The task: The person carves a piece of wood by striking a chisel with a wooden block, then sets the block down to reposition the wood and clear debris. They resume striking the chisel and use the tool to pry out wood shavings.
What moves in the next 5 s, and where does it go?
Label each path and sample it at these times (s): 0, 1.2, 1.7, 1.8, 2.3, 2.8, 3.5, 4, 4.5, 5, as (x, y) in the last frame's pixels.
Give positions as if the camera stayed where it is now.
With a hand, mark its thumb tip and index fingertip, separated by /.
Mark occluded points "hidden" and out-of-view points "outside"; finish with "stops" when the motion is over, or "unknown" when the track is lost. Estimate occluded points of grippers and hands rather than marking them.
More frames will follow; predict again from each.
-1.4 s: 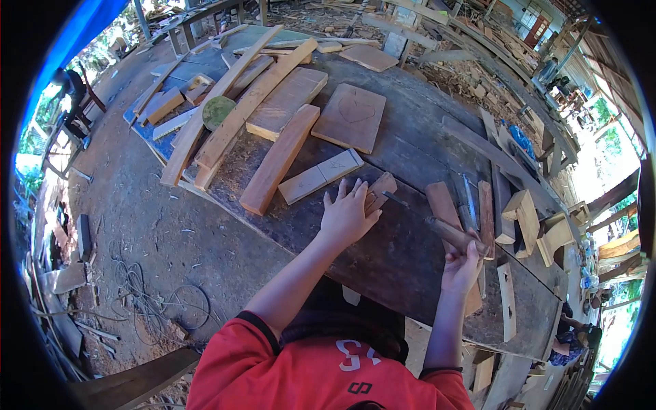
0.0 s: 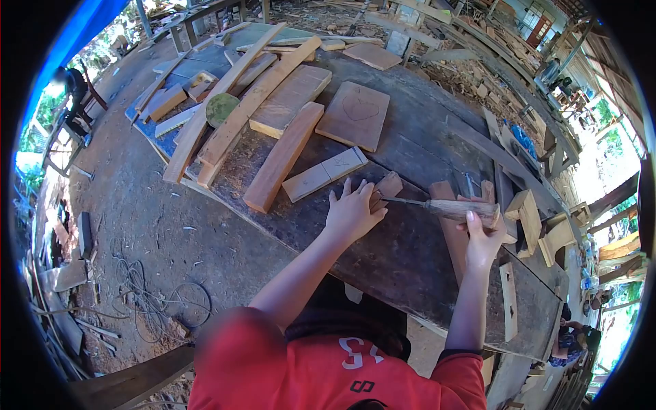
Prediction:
wooden-handled chisel: (449, 208) (426, 177) (443, 161) (441, 159) (438, 157) (442, 164) (441, 181) (445, 180) (449, 180) (451, 177)
small notched wooden workpiece: (379, 195) (379, 194) (382, 195) hidden hidden hidden (384, 195) (384, 194) (386, 203) (389, 222)
right hand: (467, 209)/(473, 197) (406, 183)/(430, 168) (450, 140)/(456, 150) (449, 137)/(455, 149) (434, 142)/(447, 149) (440, 151)/(451, 157) (441, 173)/(454, 172) (446, 171)/(457, 173) (441, 178)/(452, 175) (441, 183)/(451, 177)

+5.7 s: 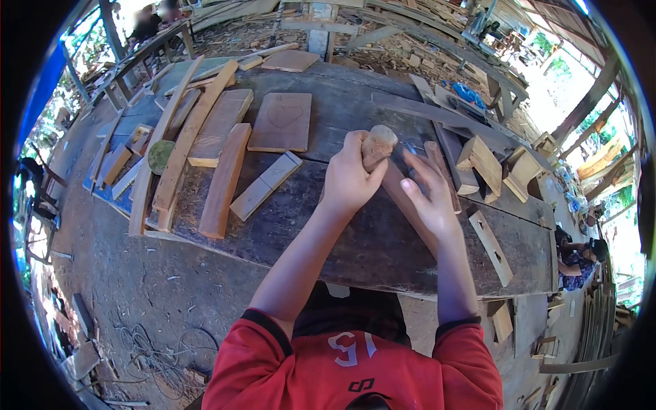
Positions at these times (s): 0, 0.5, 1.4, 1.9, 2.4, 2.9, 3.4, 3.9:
wooden-handled chisel: (373, 152) (367, 146) (385, 147) (389, 150) (379, 145) (377, 144) (385, 151) (374, 144)
long reddish wooden block: (412, 213) (421, 209) (517, 191) (515, 196) (456, 193) (495, 196) (488, 200) (448, 189)
left hand: (385, 156)/(367, 134) (380, 147)/(364, 138) (391, 155)/(379, 138) (394, 158)/(384, 142) (387, 150)/(376, 144) (387, 152)/(375, 142) (391, 157)/(380, 144) (382, 151)/(371, 140)
right hand: (402, 180)/(407, 157) (413, 224)/(438, 206) (489, 228)/(498, 200) (472, 233)/(489, 203) (448, 240)/(465, 209) (469, 234)/(476, 211) (459, 236)/(471, 208) (440, 238)/(456, 209)

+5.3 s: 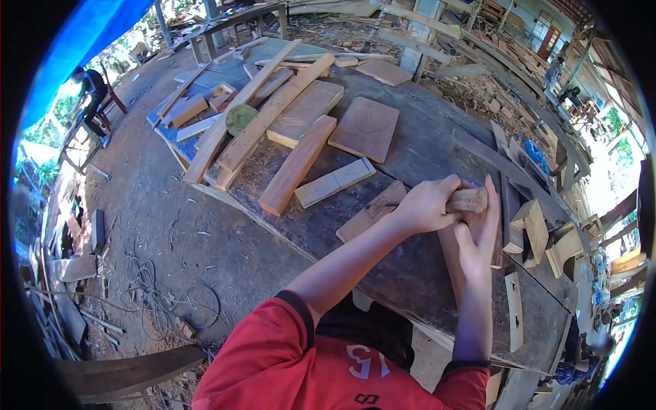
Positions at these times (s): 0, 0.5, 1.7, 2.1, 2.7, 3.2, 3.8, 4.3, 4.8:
wooden-handled chisel: (453, 202) (440, 216) (452, 228) (450, 227) (453, 221) (454, 209) (455, 209) (445, 189) (445, 179)
small notched wooden workpiece: (371, 212) (381, 202) (384, 204) (384, 203) (389, 207) (389, 206) (388, 206) (391, 206) (382, 221)
left hand: (461, 213)/(457, 190) (387, 222)/(372, 186) (385, 222)/(377, 189) (385, 222)/(377, 189) (389, 225)/(381, 194) (390, 227)/(382, 196) (390, 227)/(383, 195) (398, 229)/(380, 194) (413, 222)/(388, 183)
right hand: (456, 220)/(489, 179) (458, 222)/(481, 199) (475, 236)/(487, 228) (477, 231)/(490, 223) (479, 216)/(490, 211) (481, 198)/(491, 191) (482, 199)/(492, 192) (454, 178)/(476, 157) (452, 168)/(478, 143)

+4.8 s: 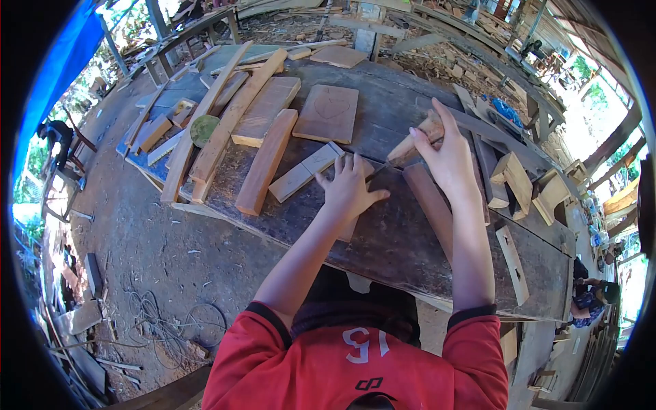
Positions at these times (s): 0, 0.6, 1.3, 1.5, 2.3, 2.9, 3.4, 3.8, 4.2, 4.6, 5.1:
wooden-handled chisel: (410, 143) (402, 123) (390, 119) (389, 117) (403, 131) (392, 128) (390, 128) (396, 133) (398, 136) stops
long reddish wooden block: (436, 217) (436, 217) (436, 211) (438, 209) (506, 158) (468, 150) (522, 153) (523, 156) (517, 162) (517, 171) (447, 179)
left hand: (388, 194)/(357, 161) (411, 140)/(399, 131) (407, 132)/(391, 129) (405, 131)/(389, 127) (418, 148)/(403, 137) (408, 142)/(398, 131) (406, 141)/(390, 135) (408, 146)/(398, 135) (413, 149)/(402, 139) (411, 152)/(401, 141) (407, 152)/(396, 142)
right hand: (414, 132)/(437, 103) (394, 123)/(420, 87) (429, 221)/(453, 202) (431, 224)/(452, 207) (489, 163)/(504, 133) (463, 178)/(482, 127) (500, 156)/(512, 131) (500, 163)/(505, 137) (501, 167)/(507, 143) (487, 183)/(509, 147) (446, 191)/(467, 139)

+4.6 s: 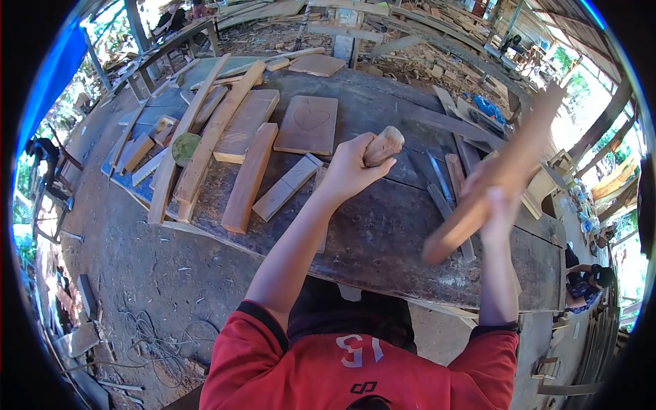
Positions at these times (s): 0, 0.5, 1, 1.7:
wooden-handled chisel: (377, 151) (373, 151) (373, 153) (360, 162)
long reddish wooden block: (500, 176) (429, 190) (418, 204) (395, 206)
left hand: (392, 163)/(382, 153) (388, 163)/(376, 154) (388, 164)/(377, 151) (363, 190)/(350, 171)
right hand: (470, 190)/(491, 150) (429, 201)/(448, 146) (419, 225)/(426, 187) (373, 154)/(375, 105)

